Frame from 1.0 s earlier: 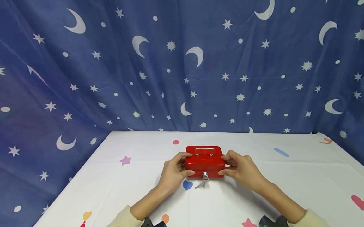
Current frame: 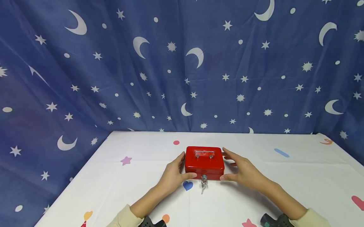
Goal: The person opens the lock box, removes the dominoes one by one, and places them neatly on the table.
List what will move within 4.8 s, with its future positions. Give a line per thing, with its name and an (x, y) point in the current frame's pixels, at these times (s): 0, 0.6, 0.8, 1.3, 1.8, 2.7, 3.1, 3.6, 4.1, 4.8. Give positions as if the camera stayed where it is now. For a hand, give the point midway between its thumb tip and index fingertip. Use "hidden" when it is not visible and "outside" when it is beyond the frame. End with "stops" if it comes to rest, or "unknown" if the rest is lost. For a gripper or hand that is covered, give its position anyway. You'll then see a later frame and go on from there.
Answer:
left hand: (190, 162) (190, 161) (190, 161) (189, 162) (190, 162) (186, 157) (184, 154) (182, 154) (185, 151) (189, 154)
right hand: (220, 163) (219, 165) (219, 165) (219, 165) (219, 165) (221, 160) (222, 156) (224, 152) (225, 150) (222, 150)

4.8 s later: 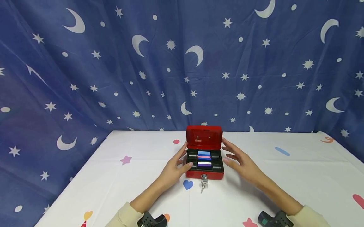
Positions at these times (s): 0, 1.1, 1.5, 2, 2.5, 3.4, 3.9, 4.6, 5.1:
right hand: (222, 149) (219, 146) (211, 153) (208, 154) stops

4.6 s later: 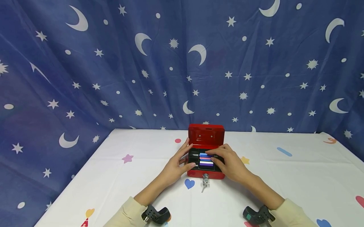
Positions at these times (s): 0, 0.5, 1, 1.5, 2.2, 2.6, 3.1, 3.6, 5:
dark blue domino: (206, 155) (206, 155) (209, 150) (216, 141) (238, 132) (239, 138) (237, 146) (235, 152) (237, 151)
right hand: (208, 156) (209, 156) (213, 149) (221, 140) (241, 131) (242, 136) (240, 144) (238, 150) (239, 147)

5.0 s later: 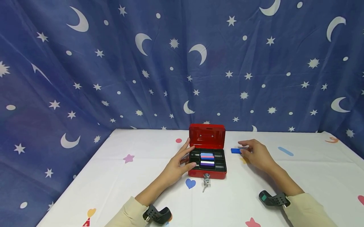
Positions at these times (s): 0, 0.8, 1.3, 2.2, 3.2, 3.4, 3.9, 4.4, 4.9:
light blue domino: (207, 154) (207, 154) (207, 154) (205, 155) (206, 155) (205, 155) (206, 155) (206, 154) (212, 148)
right hand: (240, 147) (227, 140) (209, 150) (207, 155) (206, 154) (206, 156) (206, 156) (207, 153) (213, 147)

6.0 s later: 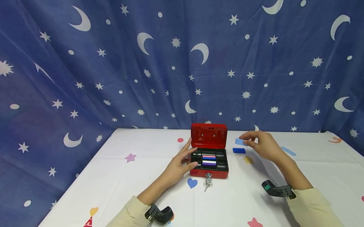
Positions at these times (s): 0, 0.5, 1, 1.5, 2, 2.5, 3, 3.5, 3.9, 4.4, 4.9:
light blue domino: (241, 142) (251, 147) (252, 151) stops
right hand: (242, 141) (252, 144) (252, 149) (251, 150) (250, 149) (249, 138) (240, 134) (231, 136) (224, 138) (217, 145) (212, 151)

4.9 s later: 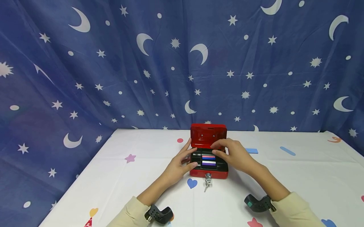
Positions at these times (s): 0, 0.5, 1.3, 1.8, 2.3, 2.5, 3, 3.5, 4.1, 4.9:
pink domino: (208, 156) (208, 157) (208, 155) (208, 155) (212, 149) (216, 147) (230, 145) (237, 152) (241, 158) (240, 157)
right hand: (212, 151) (209, 156) (207, 157) (207, 156) (212, 149) (216, 147) (231, 144) (238, 151) (241, 158) (241, 156)

